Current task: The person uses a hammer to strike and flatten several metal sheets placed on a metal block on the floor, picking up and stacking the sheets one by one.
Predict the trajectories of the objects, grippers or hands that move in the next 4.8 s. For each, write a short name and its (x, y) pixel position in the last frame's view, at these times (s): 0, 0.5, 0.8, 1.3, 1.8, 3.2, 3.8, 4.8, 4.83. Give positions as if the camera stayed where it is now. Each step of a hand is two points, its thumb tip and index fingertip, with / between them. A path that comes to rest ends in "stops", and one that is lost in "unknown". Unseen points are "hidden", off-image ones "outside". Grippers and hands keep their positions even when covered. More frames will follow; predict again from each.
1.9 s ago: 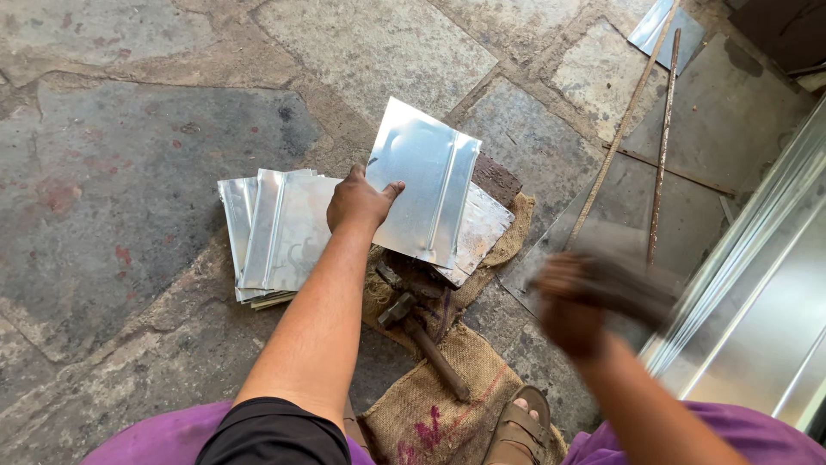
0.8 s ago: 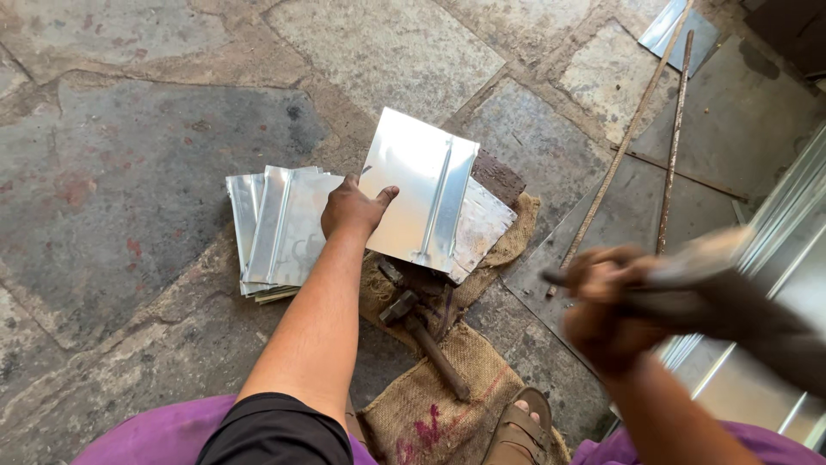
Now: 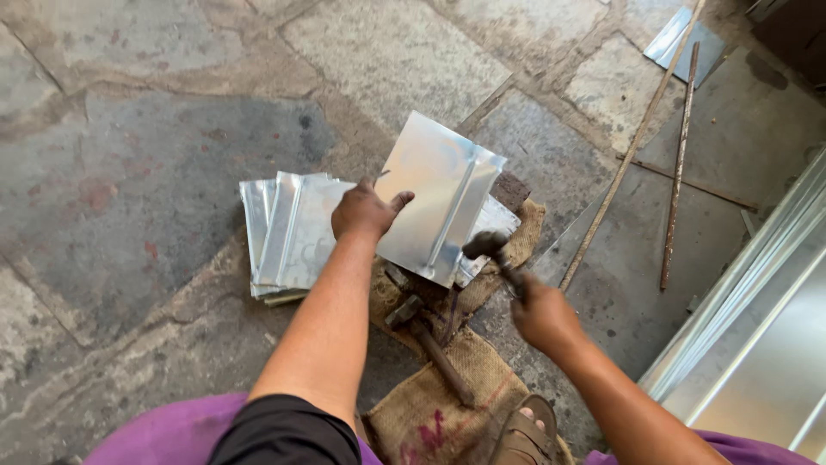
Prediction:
ball-peen hammer: (501, 262) (524, 271) (661, 213) (526, 222) (498, 239) (693, 198) (663, 164) (521, 217) (527, 209)
ridged metal sheet: (436, 198) (430, 200) (431, 205) (427, 210) (430, 220) (423, 232) (420, 236) stops
left hand: (415, 198)/(370, 188) (411, 200)/(368, 192) (411, 202)/(371, 187) (411, 206)/(369, 199) (410, 208)/(372, 196) (400, 220)/(362, 219) (393, 221)/(360, 216) (395, 219)/(354, 221) (395, 219)/(354, 222)
right hand: (518, 296)/(517, 284) (510, 288)/(509, 269) (602, 246)/(605, 255) (540, 263)/(540, 258) (516, 277)/(515, 271) (614, 221)/(615, 233) (610, 207)/(613, 217) (533, 262)/(537, 244) (538, 253)/(542, 240)

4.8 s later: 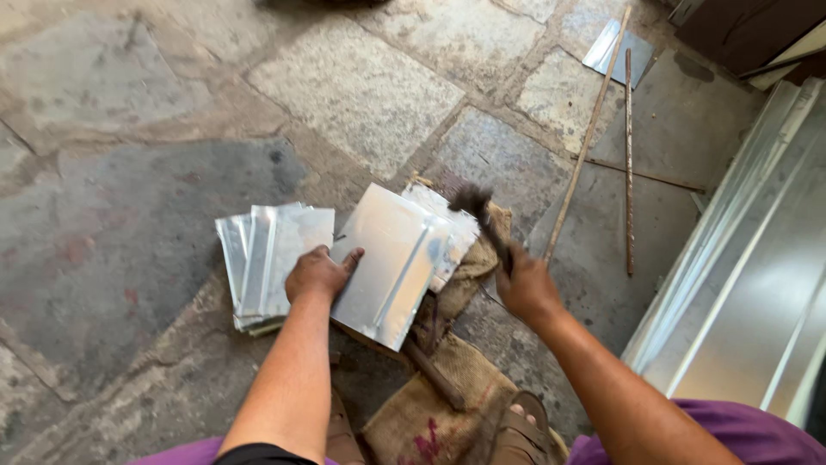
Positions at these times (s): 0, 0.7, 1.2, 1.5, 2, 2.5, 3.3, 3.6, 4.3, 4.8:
ball-peen hammer: (488, 227) (524, 177) (485, 228) (628, 194) (605, 144) (519, 188) (665, 216) (485, 235) (531, 198) (479, 239)
left hand: (365, 252)/(327, 259) (364, 251)/(326, 252) (364, 249)/(326, 249) (363, 250)/(327, 251) (364, 249)/(328, 251) (362, 249)/(328, 252) (364, 245)/(331, 251) (365, 247)/(331, 249) (378, 251)/(334, 244) (373, 250)/(336, 241)
right hand: (504, 268)/(506, 254) (530, 227)/(533, 221) (500, 261)/(504, 257) (550, 218)/(557, 228) (545, 206)/(551, 212) (520, 230)/(525, 235) (553, 227)/(561, 235) (508, 271)/(512, 274) (524, 238)/(536, 237) (503, 272)/(508, 269)

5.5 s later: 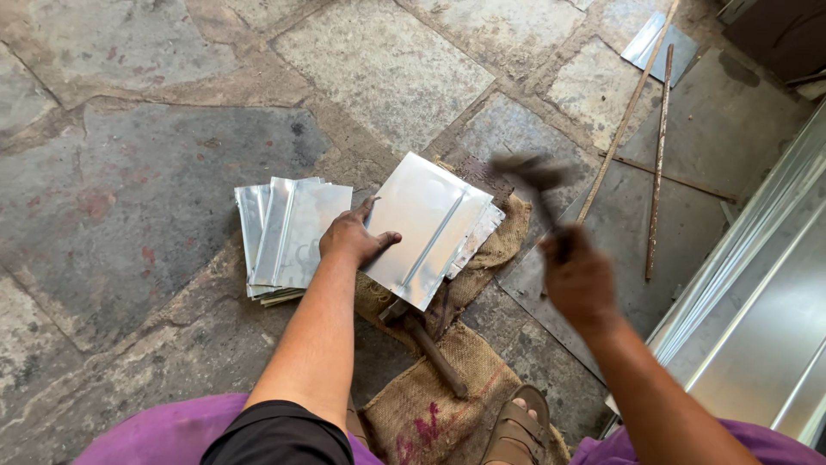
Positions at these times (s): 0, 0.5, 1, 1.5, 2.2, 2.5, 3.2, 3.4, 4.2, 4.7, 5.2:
ball-peen hammer: (543, 204) (502, 233) (486, 255) (663, 261) (558, 256) (554, 207) (595, 175) (669, 249) (489, 259) (523, 256) (666, 246)
ridged metal sheet: (423, 230) (425, 227) (426, 224) (424, 222) (424, 220) (424, 218) (428, 216) (428, 216) (427, 215) (428, 209) (425, 205)
left hand: (405, 239)/(370, 193) (406, 236)/(368, 195) (406, 232)/(370, 193) (406, 229)/(368, 192) (405, 226)/(367, 193) (407, 224)/(368, 193) (410, 222)/(372, 190) (410, 222)/(372, 193) (415, 232)/(373, 190) (418, 232)/(375, 191) (417, 224)/(371, 189)
right hand: (546, 239)/(551, 241) (527, 265)/(528, 275) (515, 283)/(517, 281) (565, 244)/(576, 239) (532, 273)/(529, 272) (542, 255)/(540, 256) (571, 230)/(576, 231) (594, 254)/(598, 246) (503, 292)/(512, 288) (512, 271)/(515, 271) (586, 255)/(580, 259)

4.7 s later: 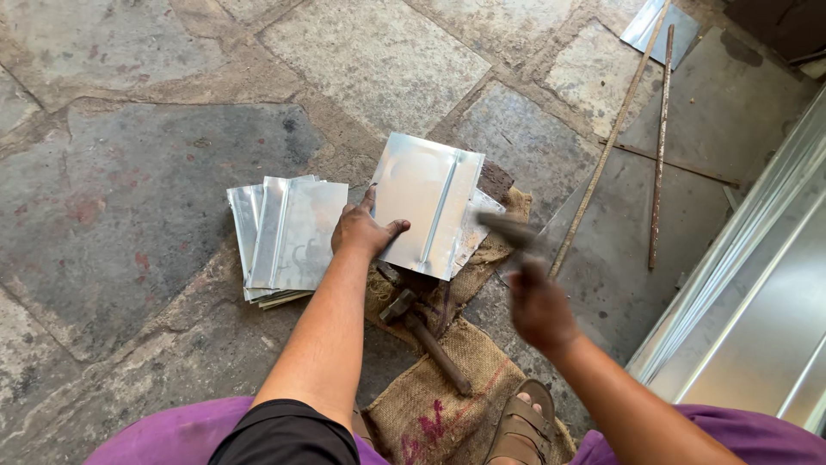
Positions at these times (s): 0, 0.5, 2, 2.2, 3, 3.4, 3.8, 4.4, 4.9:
ball-peen hammer: (519, 248) (662, 234) (492, 236) (613, 175) (484, 261) (487, 260) (540, 235) (581, 221) (701, 151)
ridged metal sheet: (422, 204) (419, 199) (416, 195) (415, 193) (412, 189) (408, 191) (419, 167) (414, 228) (395, 208)
left hand: (413, 227)/(367, 187) (411, 219)/(364, 185) (408, 214)/(363, 184) (407, 213)/(361, 183) (407, 207)/(360, 180) (396, 206)/(350, 192) (387, 165)/(386, 168) (345, 206)/(331, 205) (376, 205)/(342, 200)
right hand: (508, 263)/(511, 263) (581, 246)/(576, 250) (513, 271)/(514, 272) (570, 238)/(575, 235) (510, 280)/(514, 269) (508, 288)/(515, 285) (532, 259)/(537, 267) (565, 240)/(565, 251) (652, 197)/(665, 177)

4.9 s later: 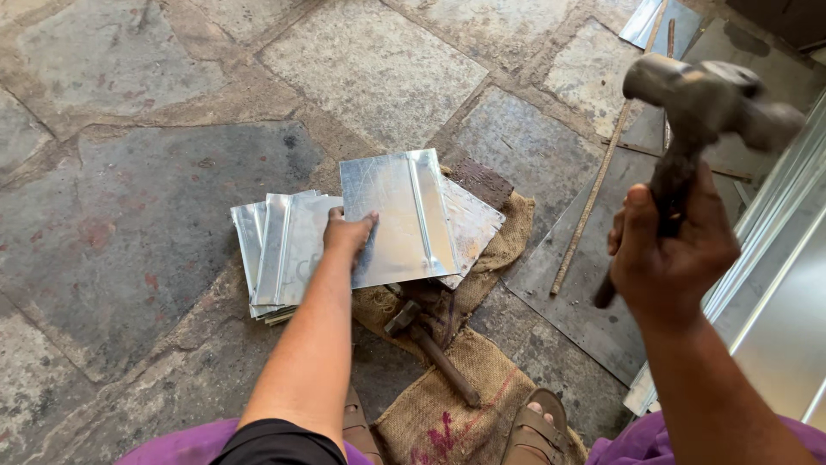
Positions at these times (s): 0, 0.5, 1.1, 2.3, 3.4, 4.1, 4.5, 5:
ball-peen hammer: (680, 149) (499, 231) (519, 216) (486, 218) (493, 210) (482, 198) (492, 199) (493, 207)
ridged metal sheet: (396, 217) (398, 217) (404, 224) (401, 249) (402, 250) outside outside outside
ridged metal sheet: (297, 248) (297, 248) (297, 248) (297, 248) (297, 248) (297, 248) (297, 248) (303, 230)
left hand: (377, 216)/(344, 212) (381, 213)/(341, 212) (385, 219)/(347, 214) (385, 235)/(346, 220) (382, 239)/(350, 227) outside (180, 248)/(189, 258) (283, 261)/(273, 268)
right hand: (635, 196)/(648, 176) (504, 261)/(507, 234) (517, 248)/(520, 230) (491, 236)/(490, 238) (496, 230)/(496, 215) (484, 220)/(499, 202) (493, 222)/(511, 206) (495, 230)/(508, 211)

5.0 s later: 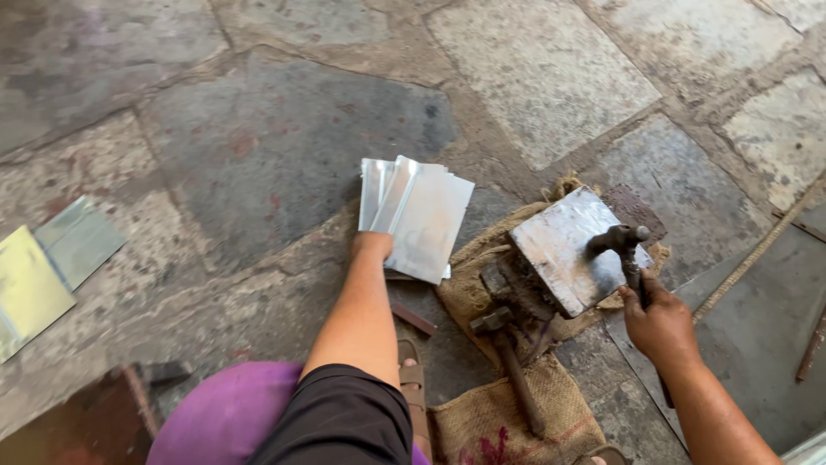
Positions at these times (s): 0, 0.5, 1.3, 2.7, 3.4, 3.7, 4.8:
ball-peen hammer: (629, 262) (625, 263) (687, 267) (722, 286) outside (610, 285) (614, 292)
ridged metal sheet: (419, 220) (428, 223) (474, 141) (551, 255) (547, 205) (545, 210) (554, 214)
left hand: (386, 240)/(374, 242) (384, 252)/(374, 249) (454, 175)/(454, 192) (509, 245)/(476, 222) (526, 208)/(480, 192) (528, 211)/(480, 195) (537, 216)/(489, 197)
right hand: (624, 288)/(643, 272) (619, 288)/(636, 272) (669, 273)/(669, 271) (703, 301)/(710, 291) outside (620, 317)/(617, 308) (624, 316)/(626, 295)

